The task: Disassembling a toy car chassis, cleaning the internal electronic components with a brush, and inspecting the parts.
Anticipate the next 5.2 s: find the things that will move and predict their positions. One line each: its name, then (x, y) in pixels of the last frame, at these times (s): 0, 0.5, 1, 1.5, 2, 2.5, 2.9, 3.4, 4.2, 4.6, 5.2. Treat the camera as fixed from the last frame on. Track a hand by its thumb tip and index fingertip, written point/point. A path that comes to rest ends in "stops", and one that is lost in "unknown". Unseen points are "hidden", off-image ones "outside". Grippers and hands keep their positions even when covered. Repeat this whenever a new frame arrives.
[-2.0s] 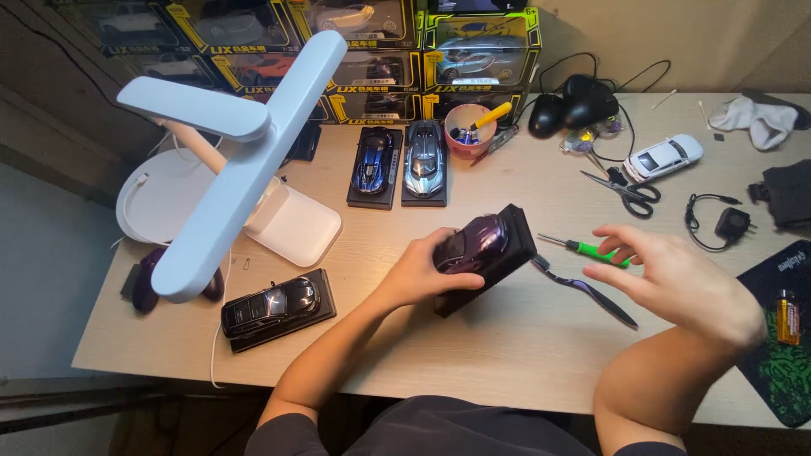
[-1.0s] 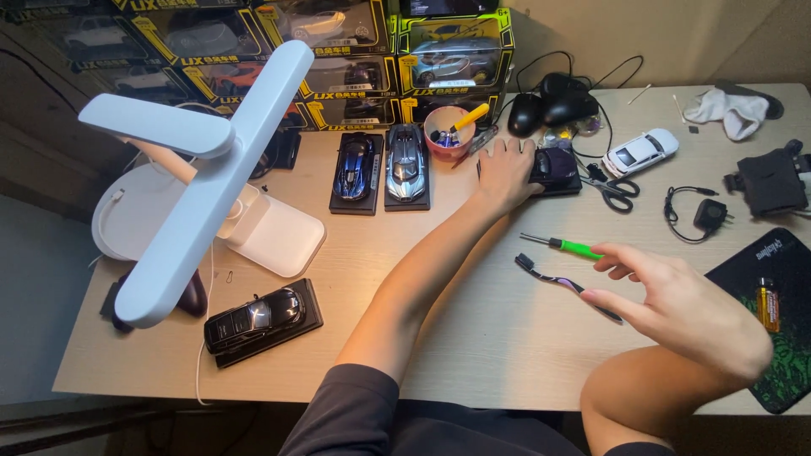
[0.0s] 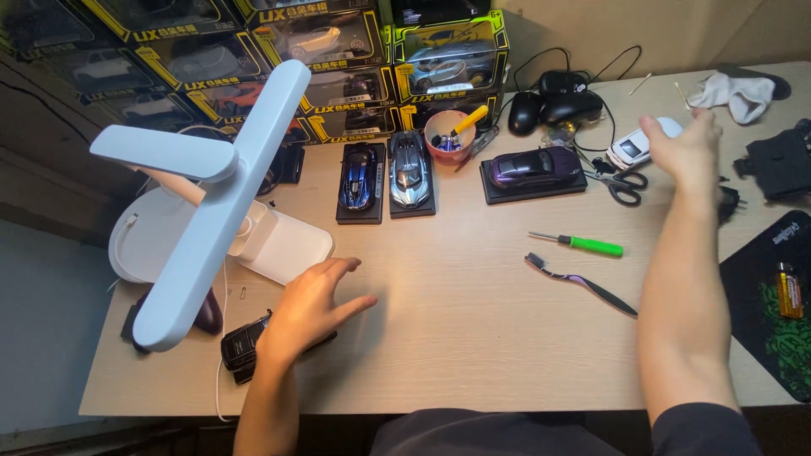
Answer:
white toy car with black underside: (644, 143) (665, 133) (561, 202) (439, 291) (422, 267) stops
purple and black toothbrush: (580, 282) (580, 282) (580, 282) (580, 282) (572, 281) (506, 248) (531, 249) (442, 209) stops
green-handled screwdriver: (579, 243) (579, 243) (579, 243) (579, 243) (579, 243) (579, 243) (579, 243) (579, 243) (497, 223) (450, 243) (445, 250)
left hand: (373, 301)/(355, 267) (418, 317)/(411, 279) (461, 289)/(467, 260) (429, 265)/(456, 268) (397, 241)/(442, 252) (397, 240)/(434, 251) (401, 240)/(435, 250) (400, 240)/(435, 251) (404, 238)/(439, 243) (405, 237)/(443, 249) (403, 235)/(445, 249)
right hand: (646, 119)/(695, 114) (658, 135)/(723, 107) (601, 200)/(589, 160) (453, 316)/(462, 256) (592, 296)/(599, 289) (536, 256)/(529, 249) (553, 263)/(558, 256) (472, 225)/(478, 213) (502, 235)/(512, 216) (454, 234)/(461, 233) (445, 242)/(453, 243)

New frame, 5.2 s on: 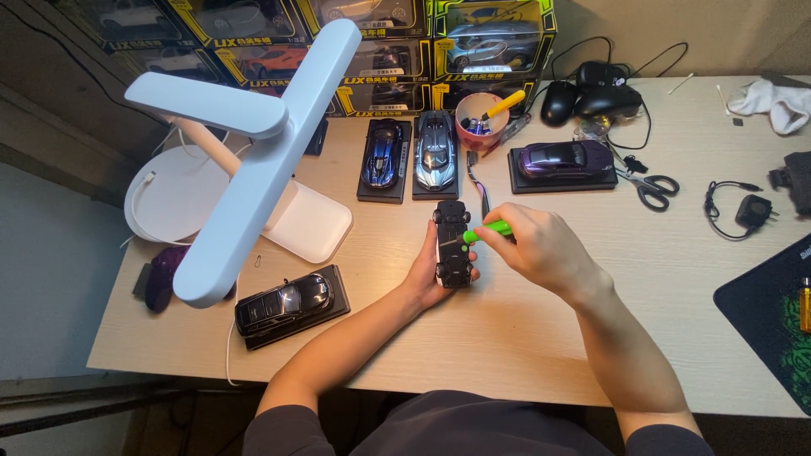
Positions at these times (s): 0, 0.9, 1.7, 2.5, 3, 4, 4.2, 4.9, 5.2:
green-handled screwdriver: (482, 233) (485, 234) (487, 234) (485, 238) (486, 239) (486, 238) (485, 236) (515, 239) (495, 252)
left hand: (430, 216)/(472, 234) (441, 222)/(483, 247) (439, 221)/(480, 243) stops
right hand: (482, 226)/(490, 227) (479, 244)/(471, 207) (484, 239)/(500, 211) (490, 244)/(491, 221) (492, 226)/(497, 224) (495, 241)/(502, 215) (491, 222)/(502, 212) (510, 201)/(506, 212) (454, 248)/(457, 244)

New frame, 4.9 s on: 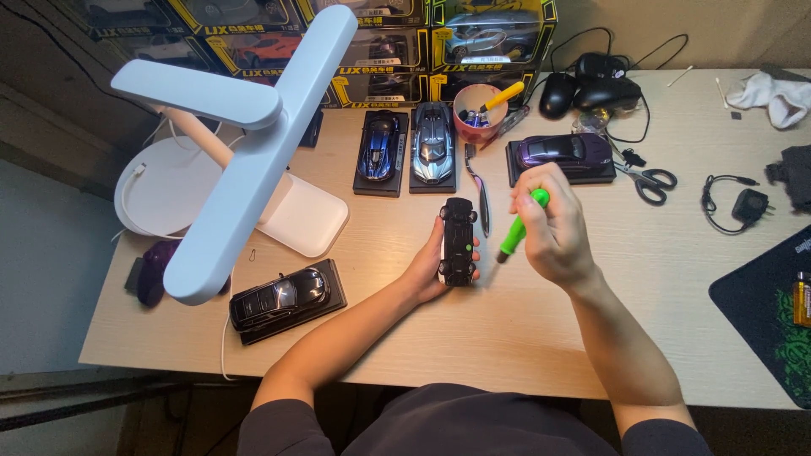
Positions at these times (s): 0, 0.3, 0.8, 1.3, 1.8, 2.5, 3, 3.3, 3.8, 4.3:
green-handled screwdriver: (516, 233) (494, 246) (502, 242) (570, 202) (576, 188) (499, 225) (499, 219) (500, 216) stops
left hand: (438, 213)/(477, 234) (440, 217)/(476, 235) (446, 221)/(475, 239) (434, 210)/(474, 233) (435, 210)/(475, 233) (429, 210)/(469, 229) (424, 209)/(467, 232) (422, 209)/(466, 232) (423, 208)/(466, 230) (424, 215)/(466, 234)
right hand: (510, 194)/(506, 206) (452, 242)/(455, 238) (465, 242)/(468, 242) (548, 207)/(552, 217) (547, 189)/(559, 206) (500, 200)/(511, 223) (502, 193)/(511, 216) (505, 189)/(509, 213) (504, 186)/(510, 214) (505, 182)/(514, 216)

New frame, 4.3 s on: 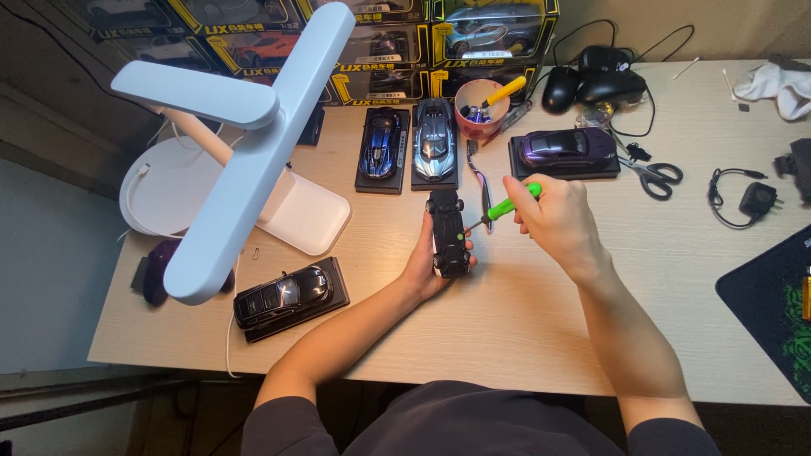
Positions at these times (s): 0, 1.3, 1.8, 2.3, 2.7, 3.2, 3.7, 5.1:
green-handled screwdriver: (502, 208) (501, 221) (502, 220) (500, 216) (501, 215) (502, 218) (531, 190) (508, 241)
right hand: (506, 178)/(515, 213) (504, 210)/(516, 206) (511, 208)/(515, 182) (516, 215)/(518, 186) (504, 218)/(519, 177) (513, 214)/(512, 184) (536, 170)/(536, 154) (474, 251)/(478, 240)

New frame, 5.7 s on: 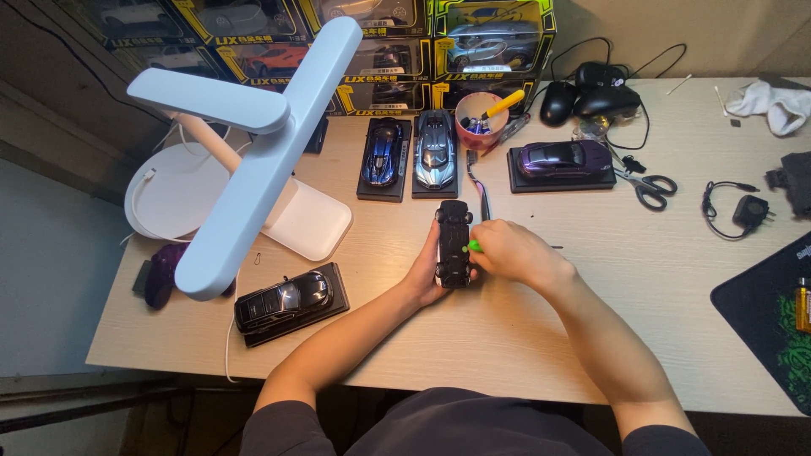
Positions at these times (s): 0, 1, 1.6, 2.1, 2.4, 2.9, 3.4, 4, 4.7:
green-handled screwdriver: (509, 247) (507, 247) (509, 251) (509, 250) (508, 250) (555, 211) (568, 212) (554, 239) (476, 256)
left hand: (437, 218)/(474, 235) (441, 218)/(476, 235) (442, 218)/(477, 237) (444, 220)/(480, 239) (442, 218)/(479, 238) (437, 217)/(475, 238) (436, 215)/(475, 236) (422, 216)/(457, 227) (422, 216)/(459, 228)
right hand: (472, 256)/(479, 248) (468, 255)/(483, 252) (476, 260)/(483, 252) (472, 261)/(481, 251) (472, 260)/(480, 252) (522, 219)/(528, 213) (539, 223)/(541, 223) (555, 227)/(535, 231) (450, 257)/(462, 258)

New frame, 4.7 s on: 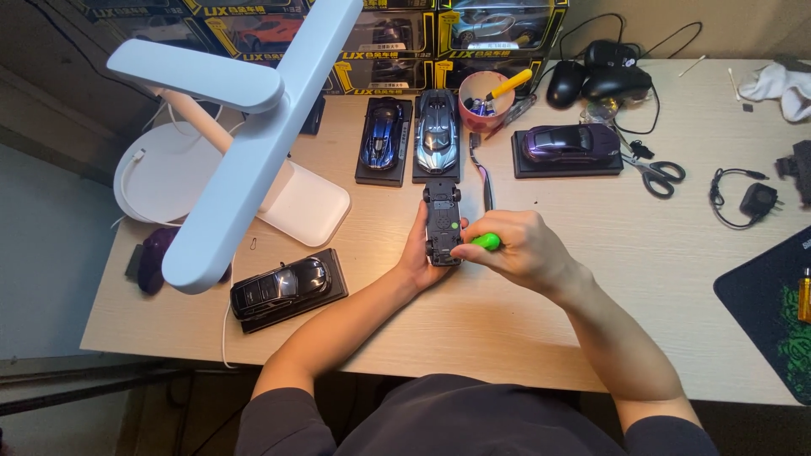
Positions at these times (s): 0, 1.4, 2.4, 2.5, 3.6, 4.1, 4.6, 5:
white toy car with black underside: (442, 223) (449, 223) (452, 224) (451, 225) (455, 226) (454, 227) (460, 232) (468, 242)
green-handled screwdriver: (480, 243) (481, 256) (491, 253) (491, 253) (492, 256) (500, 251) (521, 189) (523, 202)
left hand: (423, 201)/(461, 213) (434, 206)/(467, 217) (429, 207)/(467, 215) (430, 207)/(467, 215) (440, 204)/(469, 217) (443, 205)/(470, 218) (446, 207)/(475, 223) (462, 220)/(478, 226)
right hand: (453, 245)/(465, 246) (483, 263)/(491, 259) (496, 254)/(504, 255) (499, 253)/(502, 256) (499, 261)/(500, 263) (511, 249)/(506, 243) (535, 188)/(533, 180) (536, 190)/(543, 196)

